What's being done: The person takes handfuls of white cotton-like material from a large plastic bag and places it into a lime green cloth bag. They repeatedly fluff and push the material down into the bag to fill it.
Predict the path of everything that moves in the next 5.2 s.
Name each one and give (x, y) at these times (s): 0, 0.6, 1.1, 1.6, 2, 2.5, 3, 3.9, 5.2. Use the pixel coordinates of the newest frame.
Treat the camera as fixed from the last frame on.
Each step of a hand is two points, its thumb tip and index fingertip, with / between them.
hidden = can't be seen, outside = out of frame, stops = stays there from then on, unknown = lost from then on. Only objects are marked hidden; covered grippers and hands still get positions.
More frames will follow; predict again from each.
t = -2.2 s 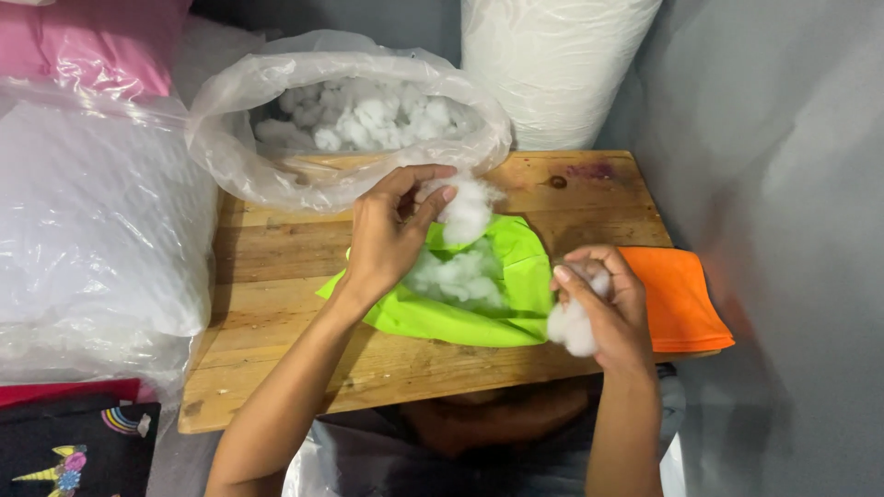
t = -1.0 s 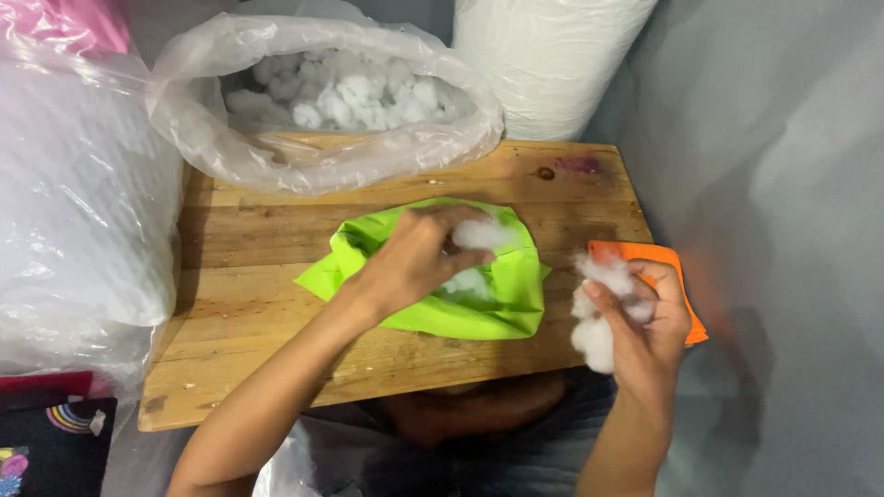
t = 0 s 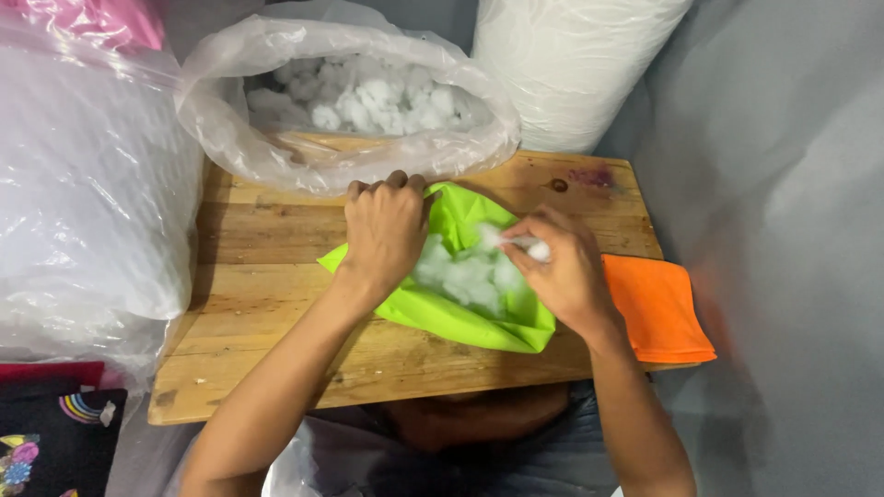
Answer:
small handful of white stuffing: (522, 246) (567, 281) (510, 215) (521, 232) (590, 257) (564, 264) (521, 259) (670, 312) (605, 283)
left hand: (428, 204)/(416, 200) (467, 225)/(464, 184) (498, 236)/(496, 207) (504, 237)/(497, 211) (448, 179)/(456, 163) (520, 269)/(519, 219) (495, 243)/(506, 232) (467, 296)/(493, 258) (474, 310)/(480, 261)
right hand: (502, 249)/(500, 238) (583, 211)/(577, 205) (502, 238)/(525, 193) (510, 245)/(528, 226) (585, 251)/(600, 245) (546, 280)/(594, 234) (525, 274)/(540, 263) (680, 330)/(687, 312) (607, 285)/(625, 264)

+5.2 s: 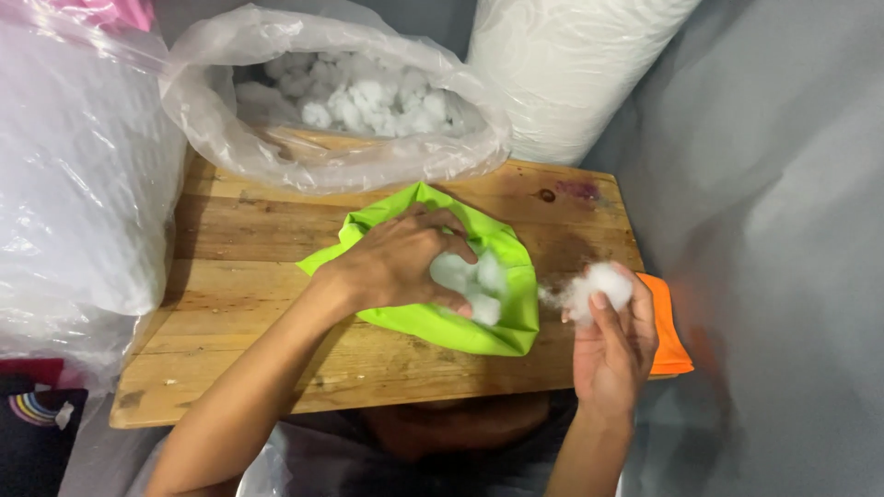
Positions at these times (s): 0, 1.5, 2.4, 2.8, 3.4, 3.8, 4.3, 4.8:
small handful of white stuffing: (597, 290) (529, 243) (544, 239) hidden hidden hidden hidden hidden
left hand: (467, 313)/(474, 264) (490, 246)/(486, 211) (473, 226)/(484, 188) (428, 221)/(400, 179) (415, 189)/(417, 184) (421, 191)/(422, 188) stops
right hand: (599, 292)/(617, 273) (531, 256)/(551, 243) (552, 260)/(573, 247) (490, 242)/(480, 228) (481, 256)/(454, 230) (466, 268)/(461, 261) (439, 277)/(432, 253) (470, 301)/(468, 257)

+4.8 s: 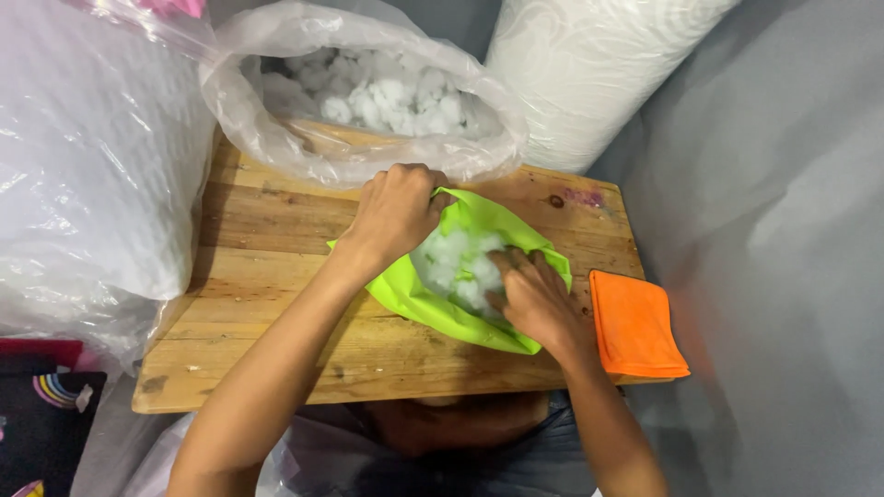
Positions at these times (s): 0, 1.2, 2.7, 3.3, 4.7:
lime green cloth bag: (463, 272) (473, 266) (477, 278) (465, 279) (475, 287)
left hand: (442, 198)/(446, 195) (434, 195)/(437, 193) (453, 229)/(455, 214) (518, 318)/(521, 322) (537, 339)/(542, 318)
right hand: (485, 302)/(484, 260) (558, 284)/(573, 263) (555, 309)/(553, 235) (555, 314)/(551, 239) (580, 325)/(564, 259)

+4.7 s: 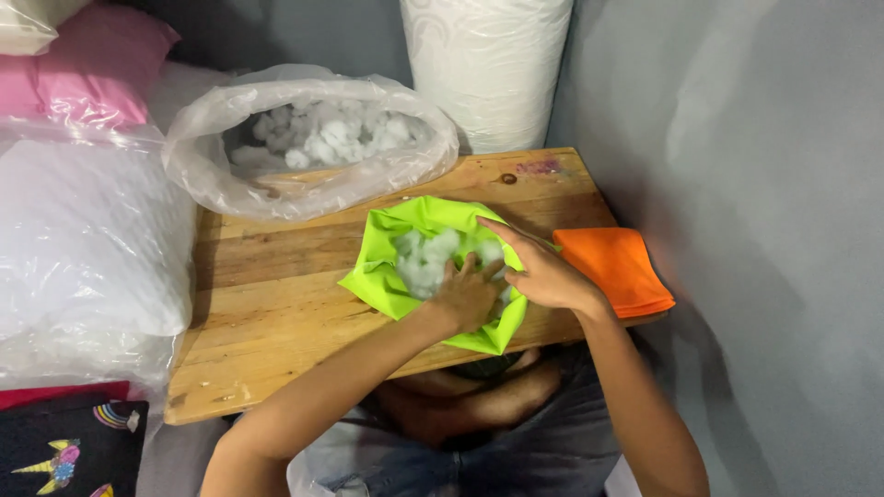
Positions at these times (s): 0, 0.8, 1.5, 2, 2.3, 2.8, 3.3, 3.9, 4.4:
lime green cloth bag: (437, 272) (447, 276) (458, 282) (424, 255) (409, 271) (421, 279) stops
left hand: (499, 303)/(504, 284) (481, 283)/(487, 253) (443, 257)/(411, 219) (326, 257)/(327, 224) (358, 260)/(322, 241) (284, 154)/(279, 152) (286, 173)/(284, 179) (274, 173)/(271, 176) (277, 172)/(274, 175)
right hand: (511, 276)/(478, 221) (521, 268)/(485, 240) (523, 278)/(502, 265) (515, 273)/(498, 216) (463, 276)/(451, 250) (384, 184)/(366, 161) (318, 148)/(321, 135) (294, 153)/(305, 134) (330, 141)/(324, 125)

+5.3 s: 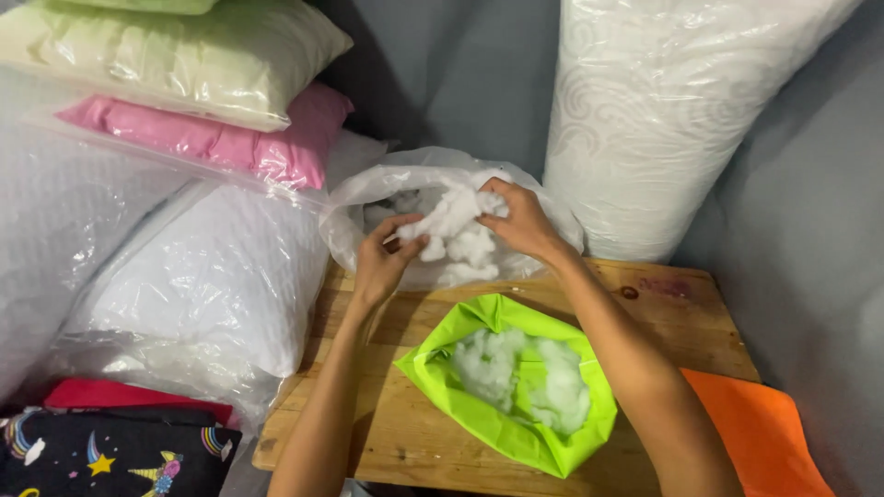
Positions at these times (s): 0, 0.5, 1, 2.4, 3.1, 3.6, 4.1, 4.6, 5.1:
large clump of white stuffing: (459, 225) (527, 205) (517, 216) (512, 215) (567, 189) (559, 201) (620, 194) (626, 201) (554, 215)
left hand: (427, 241)/(417, 217) (435, 211)/(445, 184) (512, 295)/(503, 283) (501, 258)/(459, 225) (522, 347)/(527, 319) (505, 242)/(499, 203) (455, 193)/(448, 193) (539, 351)/(536, 352) (541, 285)/(515, 194)
right hand: (480, 218)/(478, 202) (532, 203)/(544, 188) (524, 220)/(532, 203) (517, 211)/(530, 195) (572, 183)/(592, 160) (579, 197)/(592, 174) (620, 198)/(624, 186) (632, 201)/(643, 180) (566, 212)/(568, 199)

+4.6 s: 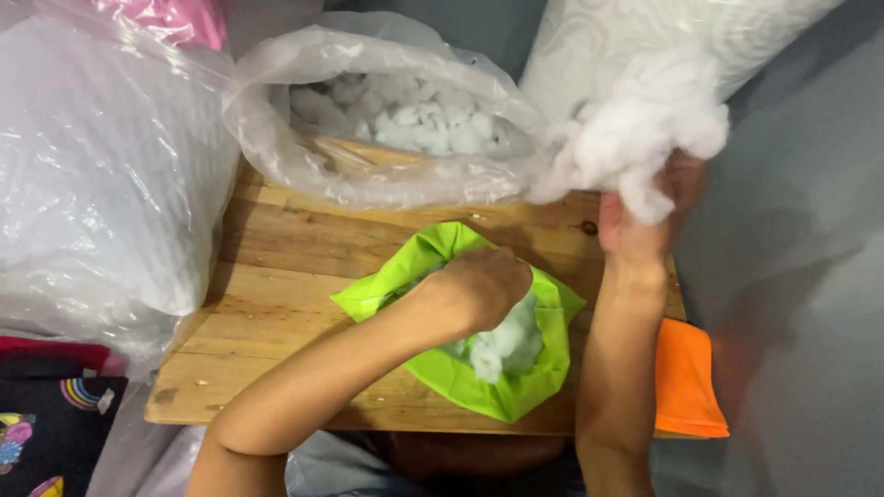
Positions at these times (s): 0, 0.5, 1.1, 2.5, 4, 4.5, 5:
large clump of white stuffing: (642, 131) (554, 138) (541, 143) (546, 151) (602, 141) (575, 147) (625, 193)
left hand: (503, 297)/(497, 296) (549, 242)/(525, 101) (517, 166)/(540, 112) (509, 261)/(455, 189) (477, 347)/(499, 310) (517, 253)/(482, 152) (575, 247)/(599, 231)
right hand: (653, 132)/(668, 105) (570, 135)/(576, 117) (533, 137)/(548, 108) (553, 143)/(567, 122) (613, 143)/(611, 125) (581, 143)/(585, 148) (609, 188)/(602, 180)

